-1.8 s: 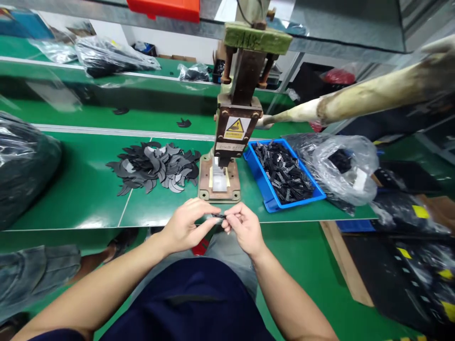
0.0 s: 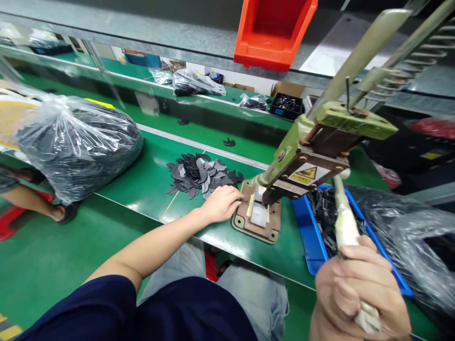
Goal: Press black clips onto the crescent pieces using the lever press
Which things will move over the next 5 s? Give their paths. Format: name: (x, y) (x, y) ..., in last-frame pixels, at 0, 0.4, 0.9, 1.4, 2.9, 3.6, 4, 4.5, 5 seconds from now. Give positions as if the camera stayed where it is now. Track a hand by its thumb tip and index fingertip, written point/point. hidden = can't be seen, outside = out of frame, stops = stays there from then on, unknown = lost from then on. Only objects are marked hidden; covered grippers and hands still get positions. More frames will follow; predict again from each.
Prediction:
dark crescent piece: hidden (171, 181) (167, 183) (187, 202) hidden (260, 207) stops
dark crescent piece: hidden hidden hidden hidden hidden (171, 175) (175, 194) (172, 225) (238, 201)
left hand: (239, 202)/(243, 198) (179, 187)/(172, 181) (174, 187)/(162, 181) (198, 189)/(191, 193) unknown
right hand: (338, 278)/(339, 288) (334, 288)/(348, 291) (335, 285)/(339, 285) (342, 280)/(340, 289) (348, 281)/(345, 292) (339, 288)/(348, 289) (336, 291)/(345, 286) (338, 284)/(351, 292) (343, 280)/(339, 287)

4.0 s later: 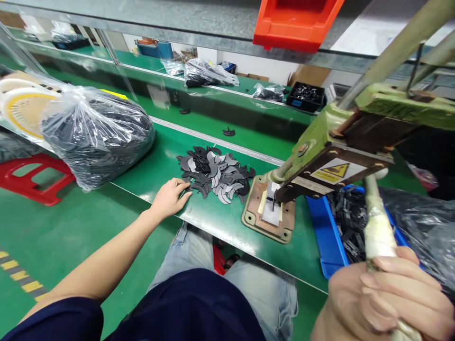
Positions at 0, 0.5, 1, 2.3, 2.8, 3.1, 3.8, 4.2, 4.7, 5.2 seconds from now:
tape-wrapped press lever: (380, 235) (377, 234) (381, 239) (382, 237) outside outside stops
black clip: (273, 201) (273, 201) (273, 201) (273, 201) (274, 205) (278, 216) (280, 242) (281, 241) (282, 238) (260, 137)
dark crescent piece: (274, 204) (274, 204) (274, 204) (274, 204) (273, 208) (274, 219) (271, 235) (276, 231) (267, 220) (258, 138)
dark crescent piece: (185, 188) (182, 218) (250, 198) (264, 195) (263, 196) (259, 209) (258, 222) (264, 221) (254, 231) (254, 140)
left hand: (190, 193)/(191, 185) (178, 222)/(189, 218) (256, 197)/(249, 198) (272, 201)/(263, 198) (272, 199)/(262, 200) (271, 214)/(253, 213) (274, 231)/(256, 227) (270, 231)/(251, 233) (266, 220)/(257, 218) (255, 144)/(255, 140)
right hand: (368, 308)/(374, 301) (372, 301)/(383, 309) (380, 297)/(370, 303) (384, 300)/(379, 310) unknown

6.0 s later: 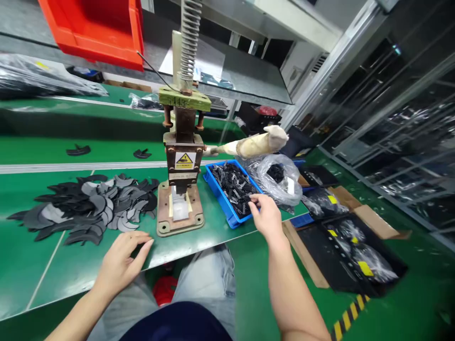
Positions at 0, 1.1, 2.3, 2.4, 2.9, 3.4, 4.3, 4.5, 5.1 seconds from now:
tape-wrapped press lever: (252, 146) (252, 146) (252, 146) (252, 146) (243, 155) (217, 188) stops
black clip: hidden (252, 188) (176, 232) (166, 216) (180, 195) stops
dark crescent piece: hidden hidden hidden hidden hidden hidden (96, 232) (100, 240) (143, 227)
left hand: (149, 246)/(151, 242) (153, 246)/(155, 244) (161, 239)/(166, 235) (158, 221)/(162, 219) (168, 200)/(177, 198) (166, 205)/(174, 199) (90, 234)/(79, 230) (90, 242)/(89, 238) (140, 232)/(143, 228)
right hand: (250, 204)/(249, 199) (249, 190)/(247, 187) (187, 230)/(189, 230) (204, 210)/(206, 204) (245, 148)/(248, 163) (219, 221)/(221, 226) (217, 223)/(228, 224) (218, 221)/(226, 224) (217, 222)/(224, 225)

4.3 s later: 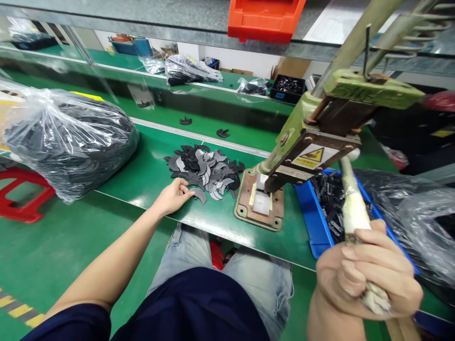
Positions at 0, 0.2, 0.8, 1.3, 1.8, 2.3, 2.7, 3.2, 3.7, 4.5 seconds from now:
tape-wrapped press lever: (355, 210) (356, 213) (358, 215) stops
dark crescent piece: (198, 193) (200, 200) (228, 207) (245, 190) (258, 196) (260, 197) (263, 196) stops
dark crescent piece: hidden hidden hidden hidden hidden hidden (219, 184) (221, 226) (232, 224) (253, 186)
left hand: (194, 192)/(189, 186) (194, 198)/(193, 195) (224, 209)/(226, 207) (251, 194)/(243, 192) (266, 189)/(260, 188) (268, 192)/(265, 191) (229, 185)/(228, 182) (219, 240)/(227, 221) (222, 224)/(228, 223) (258, 189)/(251, 189)

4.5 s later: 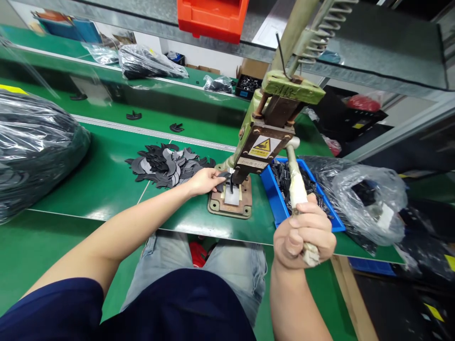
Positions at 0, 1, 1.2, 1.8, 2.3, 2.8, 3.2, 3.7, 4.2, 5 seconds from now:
tape-wrapped press lever: (298, 191) (309, 186) (388, 140) (401, 145) stops
black clip: (232, 184) (232, 184) (232, 185) (231, 210) (232, 212) (227, 214) (229, 215) (206, 162) (213, 128) (207, 129)
dark crescent piece: (232, 187) (232, 187) (231, 187) (225, 208) (222, 207) (217, 209) (217, 211) (204, 163) (212, 129) (206, 132)
dark crescent piece: (223, 178) (223, 180) (222, 181) (216, 201) (214, 204) (220, 200) (221, 198) (202, 164) (210, 131) hidden
left hand: (227, 180)/(220, 182) (229, 182)/(223, 184) (229, 180)/(220, 183) (225, 206)/(211, 206) (222, 198)/(213, 196) (223, 204)/(211, 209) (223, 204)/(210, 205) (209, 167)/(205, 170) (210, 141)/(210, 138) (203, 216)/(203, 214)
right hand: (291, 232)/(296, 237) (324, 225)/(325, 217) (397, 181)/outside (223, 206)/(225, 206) (227, 210)/(225, 208) (226, 214)/(223, 212) (227, 216)/(224, 212) (243, 224)/(242, 215) (289, 235)/(287, 228) (300, 206)/(304, 201)

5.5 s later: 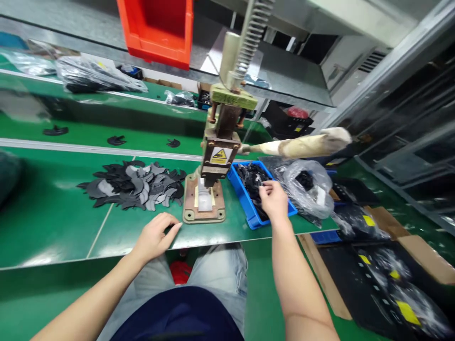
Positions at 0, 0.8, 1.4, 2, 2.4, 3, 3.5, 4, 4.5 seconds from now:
tape-wrapped press lever: (299, 148) (299, 148) (299, 148) (290, 152) (258, 179) (248, 184) (247, 184) (249, 187) (251, 188)
black clip: (264, 187) (191, 232) (197, 218) (202, 190) stops
dark crescent piece: hidden hidden hidden hidden hidden (146, 194) (154, 233) (163, 241) (199, 194)
left hand: (178, 226)/(176, 230) (191, 238)/(191, 232) (195, 231)/(194, 221) (200, 191)/(202, 192) (199, 192)/(203, 194) (151, 194)/(153, 191) (163, 237)/(161, 216) (158, 243)/(171, 232) (204, 185)/(195, 189)
right hand: (260, 187)/(263, 184) (201, 235)/(199, 220) (212, 227)/(207, 213) (310, 150)/(302, 148) (265, 201)/(264, 210) (249, 216)/(249, 223) stops

